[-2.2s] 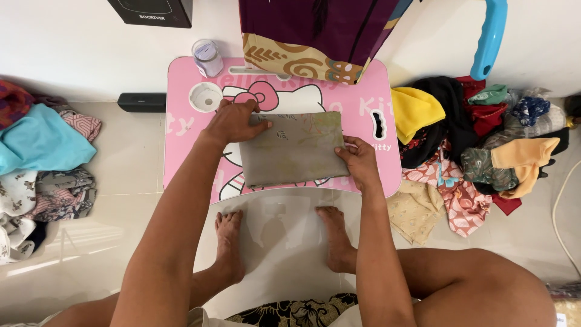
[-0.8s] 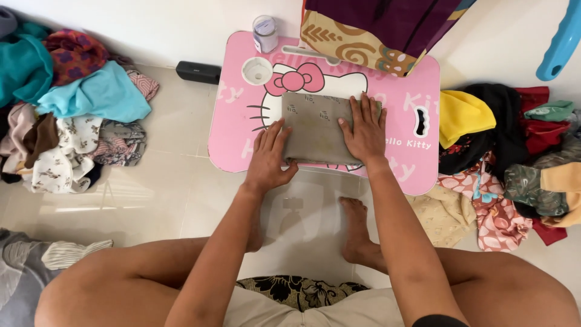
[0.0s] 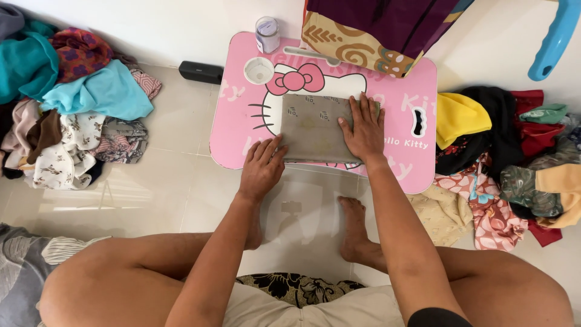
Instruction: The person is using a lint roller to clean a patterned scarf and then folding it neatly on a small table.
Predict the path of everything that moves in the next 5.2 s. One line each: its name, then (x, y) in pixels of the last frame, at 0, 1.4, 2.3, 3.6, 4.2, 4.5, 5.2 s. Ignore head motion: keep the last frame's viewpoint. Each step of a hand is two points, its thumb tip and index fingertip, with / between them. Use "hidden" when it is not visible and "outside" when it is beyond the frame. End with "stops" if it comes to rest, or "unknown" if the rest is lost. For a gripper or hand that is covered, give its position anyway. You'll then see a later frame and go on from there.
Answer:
folded olive-grey patterned scarf: (321, 128) (327, 130) (332, 132) (361, 126) (397, 59) (357, 113) (347, 122)
left hand: (281, 155)/(287, 147) (308, 130)/(304, 101) (288, 166)/(295, 143) (324, 103)/(319, 100) (352, 70)/(351, 57) (325, 155)/(325, 150) (319, 163)/(315, 154)
right hand: (339, 117)/(351, 97) (325, 123)/(335, 101) (291, 181)/(293, 137) (391, 107)/(390, 96) (427, 78)/(426, 57) (383, 166)/(375, 148) (368, 175)/(367, 156)

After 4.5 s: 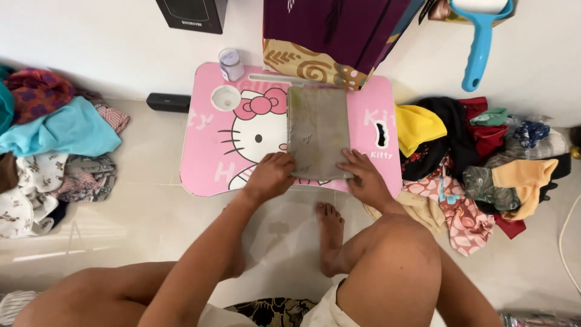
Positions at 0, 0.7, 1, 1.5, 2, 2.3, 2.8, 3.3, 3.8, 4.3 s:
folded olive-grey patterned scarf: (320, 133) (312, 141) (309, 137) (312, 141) (306, 143) (306, 144) (306, 144) (307, 140) (302, 148) (310, 154)
left hand: (294, 173)/(292, 168) (289, 181)/(285, 173) (309, 189)/(305, 164) (318, 206)/(310, 168) (326, 209)/(328, 176) (329, 216)/(334, 178) (326, 213)/(333, 179) (287, 187)/(296, 166) (322, 205)/(327, 175) (326, 212)/(340, 181)
right hand: (349, 179)/(339, 163) (335, 190)/(333, 171) (325, 186)/(322, 162) (332, 184)/(338, 155) (339, 196)/(338, 176) (344, 178)/(349, 179) (339, 178)/(350, 181) (335, 189)/(336, 166) (373, 174)/(381, 148) (459, 65)/(497, 40)

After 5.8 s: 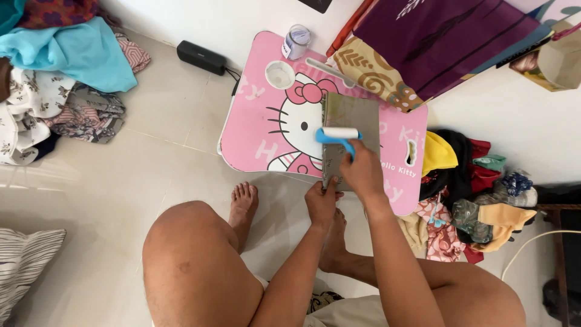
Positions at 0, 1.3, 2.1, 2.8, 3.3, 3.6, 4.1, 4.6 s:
blue lint roller: (341, 139) (339, 121) (371, 173) (405, 160) (398, 150) (397, 109) (407, 178) (388, 103)
left hand: (336, 178)/(336, 190) (334, 182)/(339, 190) (343, 185)/(346, 197) (365, 190)/(364, 198) (363, 192)/(365, 199) (364, 191)/(365, 199) (360, 189)/(362, 195) (353, 186)/(353, 197)
right hand: (348, 156)/(348, 144) (341, 137)/(342, 127) (362, 189)/(364, 176) (389, 177)/(392, 164) (382, 163)/(384, 154) (388, 120)/(389, 111) (382, 195)/(382, 184) (383, 117)/(382, 109)

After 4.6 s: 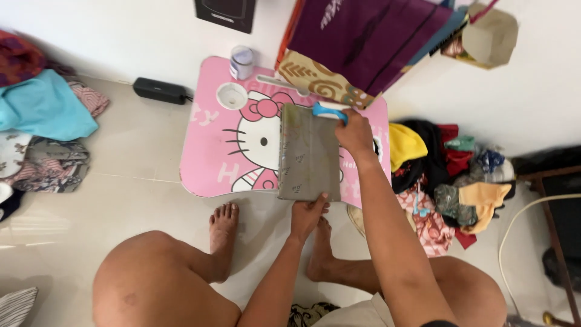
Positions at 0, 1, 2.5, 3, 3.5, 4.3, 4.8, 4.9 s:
folded olive-grey patterned scarf: (310, 153) (314, 157) (310, 154) (306, 155) (311, 155) (303, 154) (291, 146) (290, 151)
blue lint roller: (332, 112) (301, 111) (314, 143) (329, 154) (334, 133) (322, 124) (348, 123) (334, 129)
left hand: (322, 194)/(326, 204) (293, 186)/(299, 194) (308, 192)/(312, 199) (322, 191)/(323, 201) (325, 197)/(329, 204) (312, 193)/(313, 205) (297, 184)/(286, 169) (327, 188)/(317, 163)
right hand: (342, 123)/(341, 115) (312, 119)/(311, 111) (322, 157)/(323, 147) (337, 169)/(339, 159) (341, 143)/(343, 135) (328, 139)/(329, 129) (364, 139)/(357, 125) (351, 144)/(343, 130)

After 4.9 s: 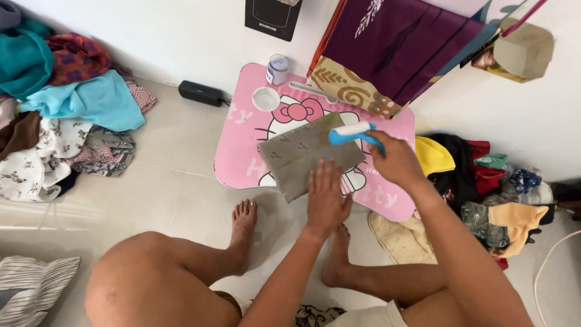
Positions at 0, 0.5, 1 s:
blue lint roller: (357, 134) (324, 123) (296, 145)
right hand: (374, 150)/(366, 135) (338, 134)/(332, 123) (309, 163)/(305, 149)

